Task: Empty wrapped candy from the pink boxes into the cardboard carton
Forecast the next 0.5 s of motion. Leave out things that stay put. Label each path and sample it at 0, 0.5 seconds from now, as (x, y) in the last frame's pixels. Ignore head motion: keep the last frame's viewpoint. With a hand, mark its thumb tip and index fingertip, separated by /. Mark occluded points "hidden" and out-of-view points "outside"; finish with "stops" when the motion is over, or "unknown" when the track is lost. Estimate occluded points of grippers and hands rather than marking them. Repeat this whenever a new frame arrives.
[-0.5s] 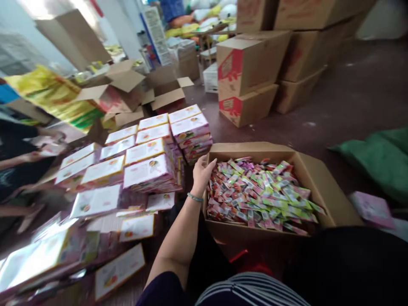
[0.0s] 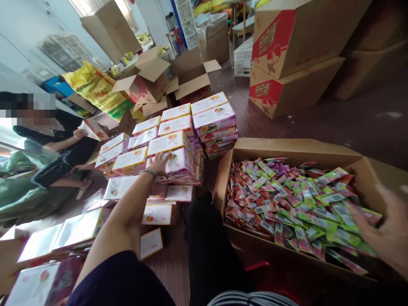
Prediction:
purple candy box: (170, 163) (208, 169)
left hand: (168, 179)/(170, 151) (209, 163)/(210, 149)

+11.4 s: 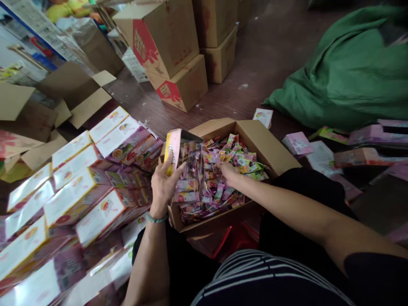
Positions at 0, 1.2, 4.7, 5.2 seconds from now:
yellow and pink candy box: (182, 163) (176, 152) hidden hidden
orange and pink candy box: (106, 217) (106, 217) (111, 222) (123, 218)
left hand: (181, 166)/(168, 155) (177, 152)/(168, 142) (104, 223)/(117, 225) (110, 227)/(116, 221)

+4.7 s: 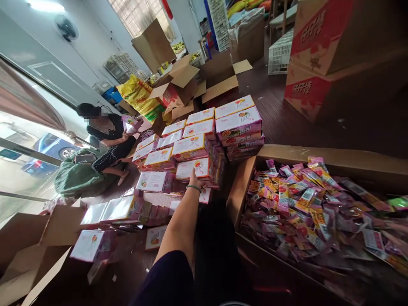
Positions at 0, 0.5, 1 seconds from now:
orange and pink candy box: (194, 169) (208, 174) outside
left hand: (195, 167)/(198, 174) (200, 173)/(204, 172) (319, 248)/(301, 217)

